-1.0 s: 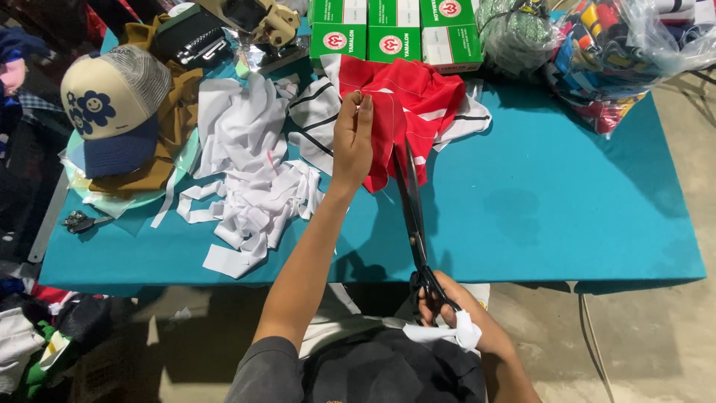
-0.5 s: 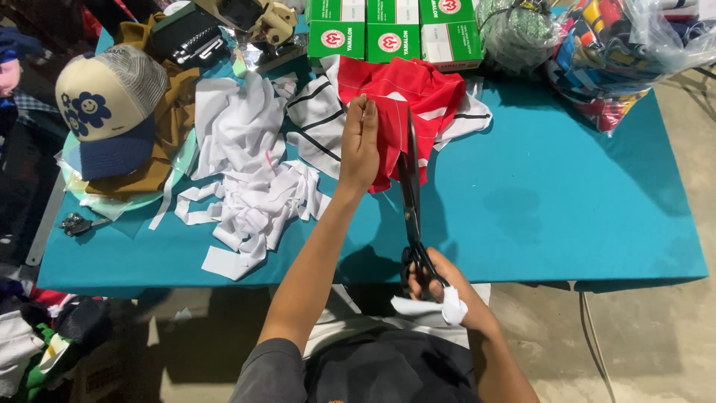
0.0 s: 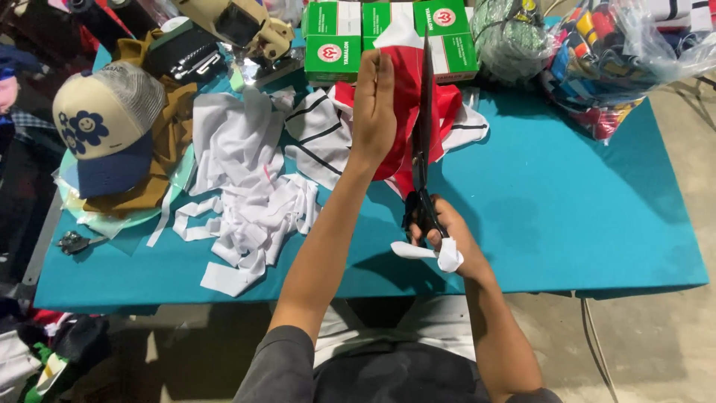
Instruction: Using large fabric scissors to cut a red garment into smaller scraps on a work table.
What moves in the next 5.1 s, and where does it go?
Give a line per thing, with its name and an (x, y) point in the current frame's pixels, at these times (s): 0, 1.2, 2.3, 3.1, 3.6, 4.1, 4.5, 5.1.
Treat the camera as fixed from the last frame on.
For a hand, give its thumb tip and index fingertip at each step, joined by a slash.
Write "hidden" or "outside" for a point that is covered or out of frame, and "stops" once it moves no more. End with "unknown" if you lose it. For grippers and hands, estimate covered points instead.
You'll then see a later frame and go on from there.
large black fabric scissors: (422, 159) (418, 154) (423, 151) (442, 149) (442, 149) (444, 148) (445, 145) (451, 138)
red garment with white panels: (407, 103) (407, 103) (410, 102) (424, 106) (425, 107) (427, 108) (430, 109) (429, 113)
left hand: (385, 63)/(397, 76) (389, 63)/(400, 74) (395, 67)/(405, 80) (426, 81)/(431, 99) (426, 82)/(430, 100) (430, 86)/(433, 104) (432, 88)/(432, 105) (436, 98)/(433, 113)
right hand: (429, 233)/(417, 221) (413, 216)/(410, 209) (416, 215)/(413, 213) (438, 218)/(423, 201) (440, 219)/(420, 201) (438, 214)/(426, 204) (442, 213)/(420, 201) (448, 206)/(428, 197)

